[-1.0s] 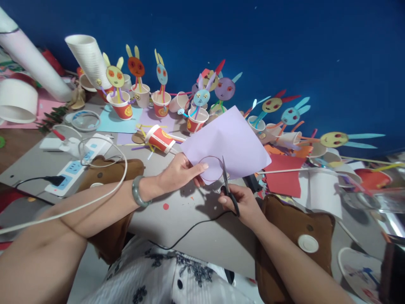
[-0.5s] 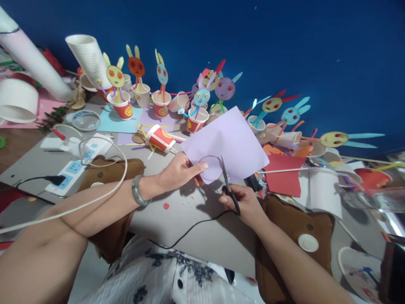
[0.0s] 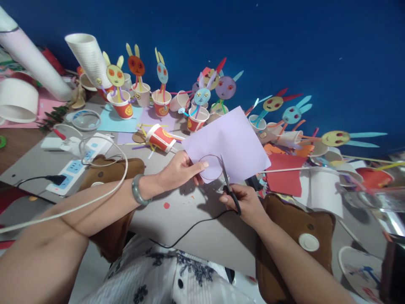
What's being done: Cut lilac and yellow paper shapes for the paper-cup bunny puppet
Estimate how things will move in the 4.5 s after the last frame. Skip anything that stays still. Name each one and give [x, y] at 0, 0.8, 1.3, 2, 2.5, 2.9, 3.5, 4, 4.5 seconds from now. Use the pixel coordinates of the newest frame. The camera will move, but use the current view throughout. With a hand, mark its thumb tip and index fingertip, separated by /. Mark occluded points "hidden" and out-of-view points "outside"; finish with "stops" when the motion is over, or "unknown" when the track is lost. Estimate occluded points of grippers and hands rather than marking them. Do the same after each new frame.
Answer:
lilac paper sheet: [231, 144] [230, 146] [231, 150] [230, 151] [231, 154] stops
lilac paper circle: [211, 168] [210, 170] [209, 171] [209, 171] [209, 174] stops
left hand: [212, 165]/[204, 175] [212, 167]/[201, 178] [211, 169]/[200, 178] [211, 168]/[201, 176] [211, 171]/[201, 181] [211, 172]/[199, 181] [213, 173]/[203, 179] stops

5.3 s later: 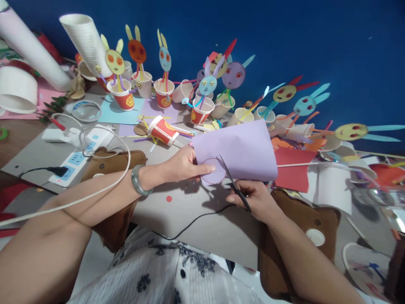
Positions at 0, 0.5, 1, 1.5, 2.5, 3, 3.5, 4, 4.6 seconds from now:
lilac paper sheet: [239, 150] [239, 151] [238, 152] [239, 153] [239, 155] [241, 151] [246, 155] [244, 153] [241, 153]

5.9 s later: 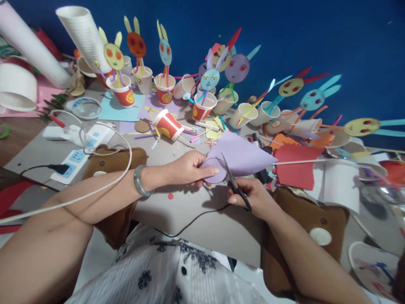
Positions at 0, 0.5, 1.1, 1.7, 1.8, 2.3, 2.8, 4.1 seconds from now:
lilac paper sheet: [240, 155] [243, 156] [243, 156] [246, 154] [246, 155] [247, 159] [247, 160] [249, 162]

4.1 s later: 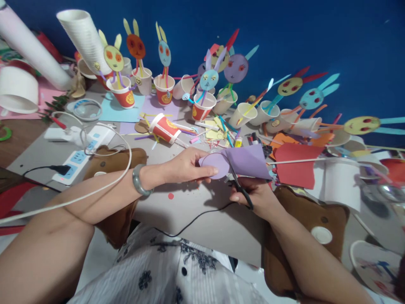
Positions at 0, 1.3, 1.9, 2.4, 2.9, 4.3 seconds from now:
lilac paper sheet: [248, 161] [248, 165] [249, 165] [250, 167] [247, 167] [247, 175]

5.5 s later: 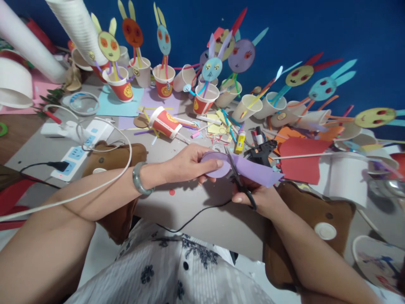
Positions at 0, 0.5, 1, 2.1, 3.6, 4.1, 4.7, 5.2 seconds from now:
black-handled scissors: hidden hidden [238, 181] [240, 181] [242, 184] [242, 187] [243, 181] [265, 173]
lilac paper sheet: [256, 172] [257, 175] [258, 176] [257, 174] [258, 178] [258, 178] [255, 171] [226, 188]
lilac paper circle: [216, 165] [217, 167] [217, 170] [217, 170] [215, 176] [214, 177] [212, 175] [213, 162]
left hand: [228, 165]/[218, 174] [230, 161]/[213, 174] [226, 165]/[208, 176] [226, 166]/[206, 176] [224, 173]/[204, 180] [224, 174]/[202, 179] [224, 172]/[203, 179] [222, 154]/[206, 164]

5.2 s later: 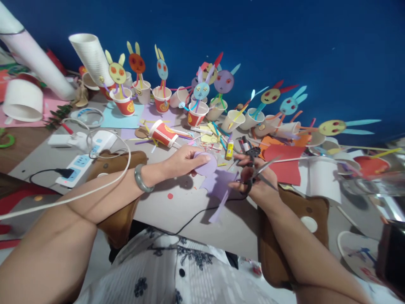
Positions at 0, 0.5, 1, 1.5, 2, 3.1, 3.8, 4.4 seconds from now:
black-handled scissors: [249, 173] [243, 181] [310, 149] [251, 175] [248, 159] [227, 167] [221, 173] [220, 173]
lilac paper sheet: [218, 187] [221, 203] [291, 150] [283, 156] stops
lilac paper circle: [206, 164] [204, 160] [205, 162] [207, 173] [212, 164] [203, 153] [205, 160] [204, 160]
left hand: [213, 156]/[200, 166] [210, 152]/[203, 164] [215, 156]/[204, 164] [220, 173]/[201, 172] [220, 177]/[212, 169] [209, 150]/[206, 151] [210, 158]/[203, 157] [209, 159]/[201, 157]
right hand: [227, 183]/[236, 166] [228, 198]/[236, 190] [301, 155]/[309, 152] [224, 184]/[233, 179] [215, 170]/[225, 168] [215, 179]/[215, 175] [210, 182]/[212, 186] [210, 183]/[213, 189]

